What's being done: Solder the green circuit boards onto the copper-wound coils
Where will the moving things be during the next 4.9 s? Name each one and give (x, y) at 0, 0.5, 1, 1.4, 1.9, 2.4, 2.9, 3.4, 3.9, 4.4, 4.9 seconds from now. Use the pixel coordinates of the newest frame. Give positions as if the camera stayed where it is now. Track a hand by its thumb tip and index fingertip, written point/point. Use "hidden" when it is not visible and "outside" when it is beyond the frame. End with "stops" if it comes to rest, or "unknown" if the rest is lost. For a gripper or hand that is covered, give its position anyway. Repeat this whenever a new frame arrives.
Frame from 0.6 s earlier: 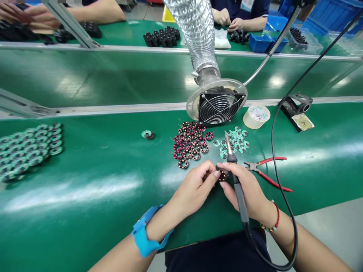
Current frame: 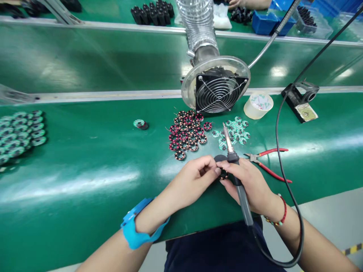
soldering iron: (237, 175) (239, 173) (243, 167) (231, 164) (250, 155) (251, 162) (245, 165) (248, 161) (235, 164) (234, 160) (233, 159)
copper-wound coil: (223, 173) (224, 169) (228, 163) (222, 162) (222, 162) (222, 162) (222, 163) (221, 163) (217, 162) (221, 164) (221, 163)
green circuit board: hidden hidden hidden hidden hidden (229, 157) (228, 164) (232, 160) (223, 162) stops
left hand: (223, 170)/(214, 178) (221, 165)/(214, 173) (219, 168)/(215, 176) (196, 147)/(195, 153) (216, 133)/(215, 132) (229, 156)/(224, 155) (226, 163)/(221, 171) (219, 165)/(223, 160) (211, 165)/(218, 159) (216, 159)/(218, 163) (217, 158)/(218, 163)
right hand: (224, 180)/(217, 167) (224, 176)/(219, 163) (229, 168)/(227, 154) (221, 166)/(217, 158) (237, 158)/(237, 143) (233, 166)/(240, 148) (224, 174)/(225, 157) (233, 166)/(236, 147) (225, 165)/(217, 153) (223, 167)/(220, 148) (224, 159)/(216, 149)

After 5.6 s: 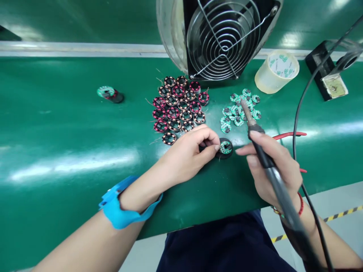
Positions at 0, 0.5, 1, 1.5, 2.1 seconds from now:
soldering iron: (267, 162) hidden hidden hidden (239, 153)

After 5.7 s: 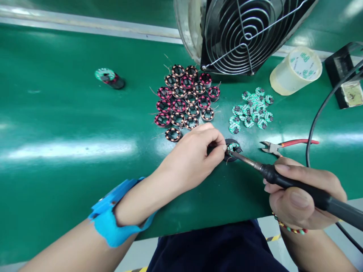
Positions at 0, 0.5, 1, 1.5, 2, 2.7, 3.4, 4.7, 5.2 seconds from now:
soldering iron: hidden hidden hidden (253, 158) (253, 158) (249, 153) (258, 169) hidden hidden
green circuit board: (233, 148) (233, 148) (233, 149) (233, 150) (234, 151) (235, 153) (242, 156) (238, 152) (237, 152)
left hand: (219, 145)/(220, 154) (218, 145)/(220, 154) (219, 145)/(220, 155) (220, 145)/(220, 154) (220, 146)/(218, 155) (221, 157)/(221, 158) (227, 151)/(225, 159) (223, 150)/(221, 160) (220, 150)/(220, 160)

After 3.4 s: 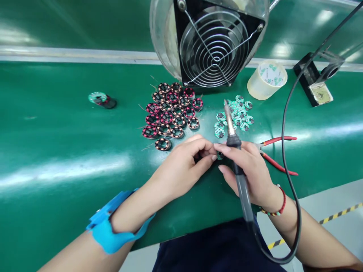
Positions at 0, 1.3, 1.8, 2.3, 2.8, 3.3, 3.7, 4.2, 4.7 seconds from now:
soldering iron: (238, 166) hidden hidden (272, 167) (237, 158) (241, 156) (251, 157) (261, 166) (249, 168)
green circuit board: (220, 156) (220, 153) (220, 153) (220, 153) (220, 153) (224, 153) (230, 153) (231, 157) (225, 159)
left hand: (213, 153)/(212, 161) (210, 153)/(209, 162) (207, 154)/(207, 162) (207, 154)/(208, 161) (208, 154)/(211, 156) (218, 161)/(223, 147) (221, 156)/(216, 158) (227, 157)/(231, 142) (223, 151)/(231, 151)

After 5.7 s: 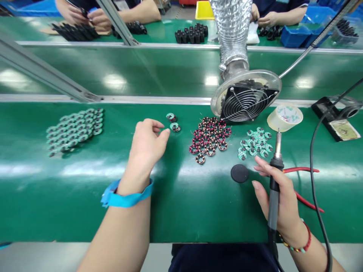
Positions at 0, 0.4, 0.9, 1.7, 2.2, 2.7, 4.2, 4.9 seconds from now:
soldering iron: (275, 185) (275, 184) (263, 187) (271, 186) (266, 186) (261, 186) (261, 189) (255, 179)
red wire-wound coil: (192, 148) (191, 148) (231, 170) (253, 179) (253, 183) (251, 183) (252, 183) (243, 175)
right hand: (253, 184)/(262, 165) (253, 182)/(260, 164) (245, 188)/(247, 169) (246, 188)/(257, 168) (243, 192)/(255, 168) (239, 191)/(246, 168) (244, 192)/(244, 173) (244, 180)/(240, 164)

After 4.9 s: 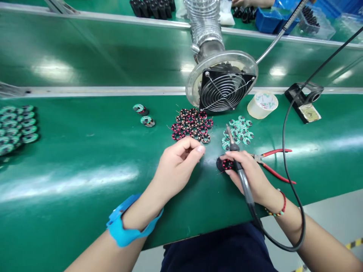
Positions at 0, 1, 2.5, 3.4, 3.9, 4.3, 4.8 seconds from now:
soldering iron: (239, 166) (253, 170) (243, 161) (253, 171) (267, 191) (263, 189) (262, 190)
green circuit board: hidden (236, 163) (227, 162) stops
left hand: (202, 146)/(199, 158) (238, 159)/(233, 152) (220, 161)/(222, 165) (217, 158)/(218, 164) stops
right hand: (230, 168)/(224, 154) (236, 169)/(238, 156) (227, 167)/(228, 149) (240, 170)/(238, 152) (251, 190)/(250, 173) (247, 189)/(248, 174) (246, 189)/(246, 175)

